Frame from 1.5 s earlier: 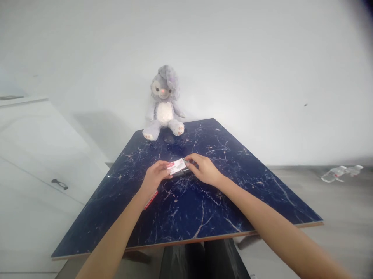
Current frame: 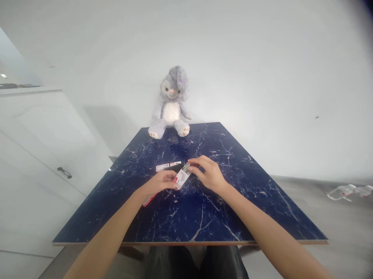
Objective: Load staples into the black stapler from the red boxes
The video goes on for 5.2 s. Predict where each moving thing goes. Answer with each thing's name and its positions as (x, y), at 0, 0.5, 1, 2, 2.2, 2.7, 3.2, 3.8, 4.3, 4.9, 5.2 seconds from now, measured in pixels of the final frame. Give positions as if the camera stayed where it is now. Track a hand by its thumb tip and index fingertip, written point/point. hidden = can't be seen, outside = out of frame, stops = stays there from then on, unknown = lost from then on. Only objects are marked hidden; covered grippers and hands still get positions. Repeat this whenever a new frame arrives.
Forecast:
red and white staple box: (182, 177) (183, 178) (182, 179) (179, 174) (187, 178) (185, 184) (185, 180) (186, 181) (185, 177) (183, 184) (183, 186)
left hand: (179, 187)/(181, 181) (179, 187)/(181, 182) (179, 185)/(182, 181) (174, 173)/(177, 169) (181, 185)/(185, 177) (183, 192)/(183, 184) (183, 188)/(183, 182) (184, 188)/(184, 183) (182, 183)/(182, 180) (183, 181)/(183, 170) (184, 182)/(182, 181)
right hand: (191, 169)/(187, 163) (191, 167)/(189, 168) (191, 173)/(186, 173) (187, 172)/(187, 170) (191, 167)/(190, 166) (187, 174)/(187, 170) (189, 168)/(187, 167) (190, 168)/(190, 166) (193, 161)/(193, 163) (188, 166)/(189, 168) (193, 160)/(194, 163)

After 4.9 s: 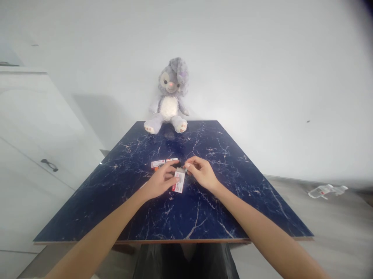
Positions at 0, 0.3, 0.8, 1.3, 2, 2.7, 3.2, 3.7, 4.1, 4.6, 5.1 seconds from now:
red and white staple box: (179, 181) (179, 183) (174, 179) (171, 177) (177, 179) (177, 200) stops
black stapler with orange button: (174, 165) (174, 165) (174, 165) (174, 165) (174, 165) (174, 165) (174, 165) (167, 169) (167, 169) (171, 168) (172, 169)
left hand: (179, 179)/(179, 167) (180, 180)/(179, 178) (176, 172)/(178, 171) (173, 169)/(173, 171) (177, 176)/(181, 174) (182, 186)/(183, 189) (173, 170)/(175, 169) (163, 176)/(165, 163) (164, 177)/(167, 163) (166, 175)/(169, 160) (166, 175)/(170, 160)
right hand: (186, 163)/(187, 166) (190, 157)/(191, 160) (187, 163)/(189, 165) (185, 167)/(187, 167) (190, 161)/(189, 157) (188, 168)/(187, 168) (187, 168)/(185, 167) (193, 164)/(192, 160) (192, 168)/(188, 163) (192, 173)/(191, 173) (192, 175)/(192, 175)

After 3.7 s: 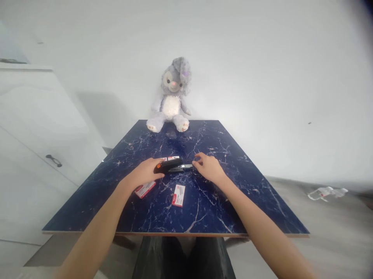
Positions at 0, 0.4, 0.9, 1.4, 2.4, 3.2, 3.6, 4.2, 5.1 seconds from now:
red and white staple box: (178, 195) (178, 195) (178, 195) (178, 195) (178, 195) (178, 195) (178, 195) (179, 196) (176, 168)
red and white staple box: (145, 189) (145, 189) (145, 189) (145, 189) (145, 189) (173, 169) (175, 172) stops
black stapler with orange button: (170, 166) (170, 166) (174, 165) (175, 165) (184, 165) stops
white printed stapler carton: (169, 158) (169, 158) (169, 158) (169, 158) (170, 163) (178, 158) stops
left hand: (165, 173)/(167, 160) (166, 173)/(169, 160) (168, 171)/(171, 158) (168, 172)/(172, 158) (169, 171)/(170, 166) (172, 172)/(173, 161) (176, 174)/(173, 166) (177, 207)/(187, 190) (177, 171)/(178, 157)
right hand: (194, 162)/(193, 158) (194, 166)/(190, 161) (194, 170)/(192, 170) (193, 172)/(193, 173) (194, 167)/(188, 163) (194, 166)/(188, 162) (194, 166)/(188, 164) (194, 165)/(189, 163) (194, 166)/(190, 166)

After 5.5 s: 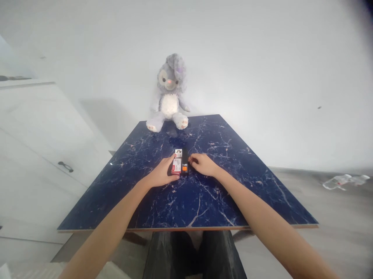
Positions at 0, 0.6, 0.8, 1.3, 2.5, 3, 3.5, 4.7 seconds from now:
red and white staple box: (177, 166) (193, 155) (217, 144) (228, 143) stops
red and white staple box: (176, 173) (194, 161) (217, 149) (228, 148) stops
black stapler with orange button: (185, 162) (200, 155) (224, 140) (238, 139) (236, 144) stops
white printed stapler carton: (178, 154) (194, 147) (217, 138) (226, 136) stops
left hand: (180, 177)/(179, 155) (198, 164)/(197, 147) (222, 153)/(220, 141) (214, 149)/(212, 137) (169, 148)/(171, 141) (165, 148)/(166, 141) (158, 151)/(160, 143) (167, 155)/(166, 163)
right hand: (194, 163)/(190, 163) (206, 142)/(203, 149) (225, 138)/(227, 140) (251, 136)/(256, 133) (205, 146)/(206, 133) (197, 146)/(195, 140) (198, 152)/(198, 151) (204, 156)/(205, 152)

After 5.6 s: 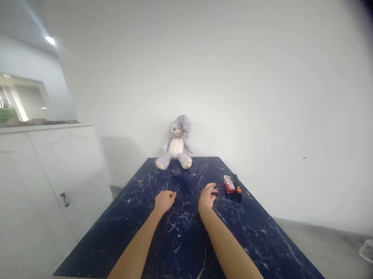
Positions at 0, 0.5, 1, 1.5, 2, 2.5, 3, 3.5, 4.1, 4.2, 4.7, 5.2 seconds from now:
red and white staple box: (230, 184) (230, 184) (229, 184) (228, 183) (214, 186) (155, 188) (151, 187) (151, 188) (151, 188) (152, 188) (148, 187) (148, 187)
red and white staple box: (230, 190) (230, 190) (228, 189) (227, 188) (213, 190) hidden hidden hidden hidden hidden hidden hidden
black stapler with orange button: (237, 187) (237, 187) (236, 184) (235, 181) (219, 181) (160, 185) (157, 189) (158, 189) (160, 190) (161, 190) (155, 188) (155, 188)
left hand: (175, 191)/(172, 202) (176, 191)/(173, 200) (176, 192)/(172, 200) (175, 196)/(166, 202) (174, 196)/(170, 205) (151, 183)/(152, 183) (153, 188)/(153, 182) (152, 193)/(153, 183) (152, 193)/(153, 183) (152, 193)/(153, 183) (148, 193)/(148, 182) (148, 193)/(149, 184)
right hand: (209, 194)/(209, 193) (209, 194)/(207, 192) (226, 182)/(226, 176) (232, 181)/(238, 182) (219, 184)/(221, 182) (158, 189)/(161, 188) (158, 186)/(162, 179) (162, 185)/(162, 183) (168, 187)/(166, 184) (169, 188)/(166, 184) (156, 193)/(156, 184) (163, 190)/(161, 180)

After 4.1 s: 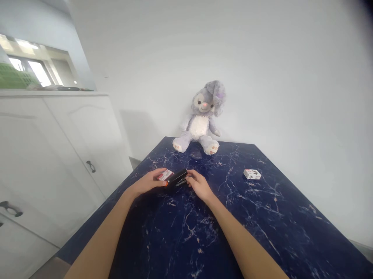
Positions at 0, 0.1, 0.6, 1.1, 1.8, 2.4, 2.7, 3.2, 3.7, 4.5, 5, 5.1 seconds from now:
red and white staple box: (166, 175) (166, 175) (161, 173) (161, 172) (163, 172) (151, 179) (152, 175) (152, 175) (152, 175) (151, 169) (151, 166) (153, 162)
black stapler with orange button: (177, 179) (177, 179) (169, 176) (170, 175) (171, 178) (170, 178) (171, 178) (172, 179) (172, 178) (176, 179) (173, 178) (173, 178)
left hand: (166, 182)/(168, 168) (166, 183)/(168, 169) (161, 181)/(162, 166) (160, 181)/(163, 168) (160, 176)/(162, 171) (153, 172)/(154, 168) (159, 178)/(157, 166) (159, 178)/(158, 167) (160, 177)/(159, 166) (166, 173)/(169, 169) (152, 169)/(151, 167) (152, 167)/(153, 161)
right hand: (187, 177)/(184, 172) (188, 179)/(184, 173) (171, 182)/(171, 170) (180, 178)/(178, 165) (180, 181)/(181, 177) (180, 181)/(182, 179) (182, 183)/(183, 180) (184, 183)/(185, 179) (185, 183)/(185, 179) (193, 184)/(188, 179) (196, 174)/(194, 170) (198, 170)/(198, 166)

